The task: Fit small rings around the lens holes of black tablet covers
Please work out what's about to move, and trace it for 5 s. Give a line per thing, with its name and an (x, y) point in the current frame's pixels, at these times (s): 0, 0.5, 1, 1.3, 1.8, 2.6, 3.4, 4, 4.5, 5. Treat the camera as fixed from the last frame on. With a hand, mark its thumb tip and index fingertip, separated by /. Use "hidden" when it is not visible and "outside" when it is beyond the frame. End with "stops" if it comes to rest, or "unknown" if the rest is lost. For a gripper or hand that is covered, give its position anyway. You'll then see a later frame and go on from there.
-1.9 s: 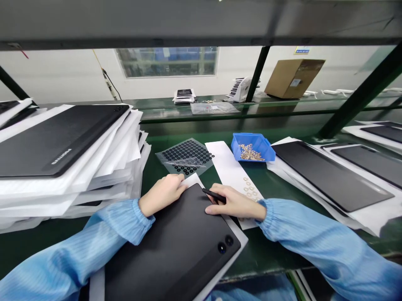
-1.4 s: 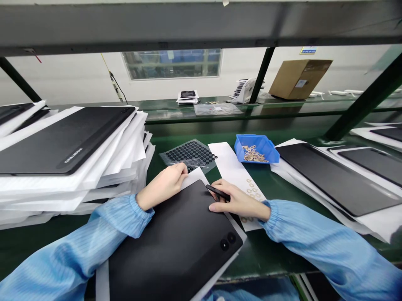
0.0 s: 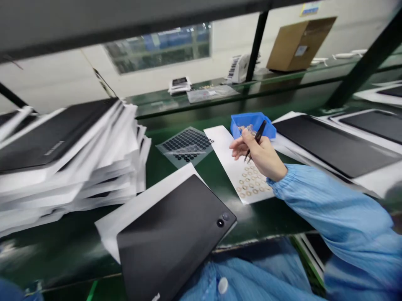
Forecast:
black tweezers: (256, 140) (252, 212) (260, 212) (259, 212) (259, 213) (260, 212) (258, 211) (254, 206) (265, 192) (253, 115)
black tablet cover: (173, 238) (173, 231) (176, 232) (176, 234) (176, 236) (176, 236) (176, 235) (176, 235) (175, 230) (181, 217)
right hand: (245, 129)/(234, 151) (232, 205)/(236, 211) (232, 207)/(239, 214) (232, 208)/(238, 215) (232, 208)/(239, 215) (232, 209)/(240, 215) (231, 210)/(238, 217) (230, 207)/(235, 210) (246, 189)/(251, 195) (242, 118)/(244, 121)

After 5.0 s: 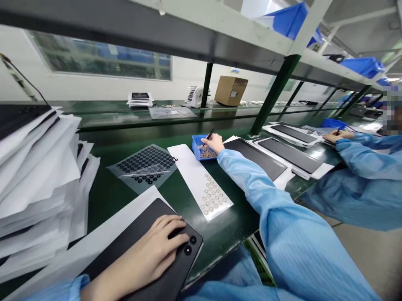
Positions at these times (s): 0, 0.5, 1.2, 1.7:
black tweezers: (209, 137) (207, 137) (178, 201) (196, 172)
black tablet cover: (141, 259) (140, 259) (136, 263) (150, 242)
white foam sheet: (107, 230) (107, 230) (143, 195) (136, 180)
left hand: (168, 244)/(190, 242) (169, 244)/(190, 242) (143, 197)/(129, 208) (129, 204)/(109, 220)
right hand: (200, 139)/(202, 142) (201, 140)/(202, 141) (170, 220)/(179, 209) (179, 182)/(190, 182)

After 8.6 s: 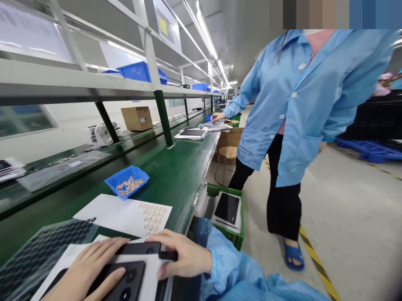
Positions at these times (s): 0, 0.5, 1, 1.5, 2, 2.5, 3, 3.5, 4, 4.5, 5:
black tweezers: (167, 255) (168, 256) (169, 257) (157, 231) (156, 241) (155, 240) (154, 239) (151, 237) (147, 236) (144, 241) (133, 168)

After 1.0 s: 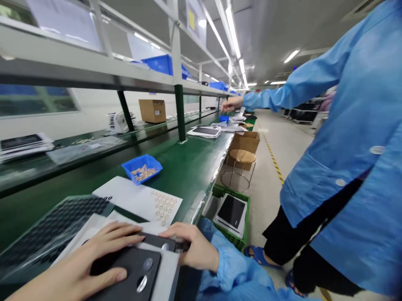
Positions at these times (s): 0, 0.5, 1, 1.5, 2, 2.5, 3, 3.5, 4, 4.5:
black tweezers: (180, 245) (176, 218) (172, 227) (171, 226) (170, 225) (167, 223) (164, 221) (161, 225) (149, 156) (138, 163)
black tablet cover: (113, 280) outside outside outside outside outside outside outside outside outside
left hand: (118, 270)/(134, 239) (125, 274)/(147, 259) (128, 275)/(146, 255) (129, 274)/(147, 254) (129, 273)/(147, 256) (128, 274)/(147, 257) (128, 275)/(147, 256) stops
right hand: (158, 272)/(155, 241) (162, 215)/(165, 235) (149, 244)/(153, 249) (149, 243)/(152, 248) (149, 243)/(153, 249) (145, 247)/(155, 246) (142, 246)/(150, 244) (148, 243)/(154, 244) (138, 164)/(144, 165) (133, 172)/(135, 170)

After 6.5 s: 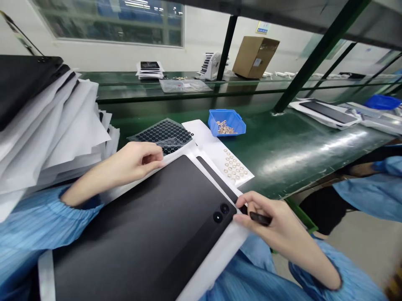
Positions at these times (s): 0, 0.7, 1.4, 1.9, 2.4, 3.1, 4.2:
black tweezers: (256, 217) (244, 196) (270, 193) (350, 167) (305, 144) (285, 207) (287, 205)
black tablet cover: (144, 234) (150, 237) (131, 223) (244, 179) (275, 148) (275, 145) (275, 145)
white foam sheet: (217, 255) (221, 252) (202, 255) (202, 220) (278, 174) (296, 171) (296, 171)
black tablet cover: (217, 178) (217, 178) (217, 178) (217, 178) (174, 216) (166, 213) (171, 211)
left hand: (168, 163)/(156, 170) (165, 170)/(153, 175) (147, 153)/(123, 150) (188, 169)/(178, 163) (197, 230)/(213, 218) (205, 234)/(232, 224) (212, 249)/(233, 227)
right hand: (233, 212)/(239, 214) (223, 204)/(224, 198) (239, 191)/(236, 186) (299, 163)/(285, 162) (293, 139)/(302, 143) (252, 196)/(257, 204) (247, 197)/(258, 206)

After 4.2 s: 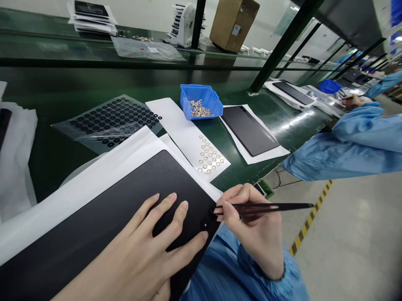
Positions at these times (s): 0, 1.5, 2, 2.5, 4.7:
black tweezers: (264, 208) (261, 173) (198, 89) (201, 85) (258, 172)
black tablet cover: (122, 234) (124, 228) (128, 222) (132, 216) hidden
right hand: (221, 199)/(232, 210) (233, 165)/(237, 170) (188, 97)/(191, 97) (191, 95)/(193, 93) (258, 189)/(226, 182)

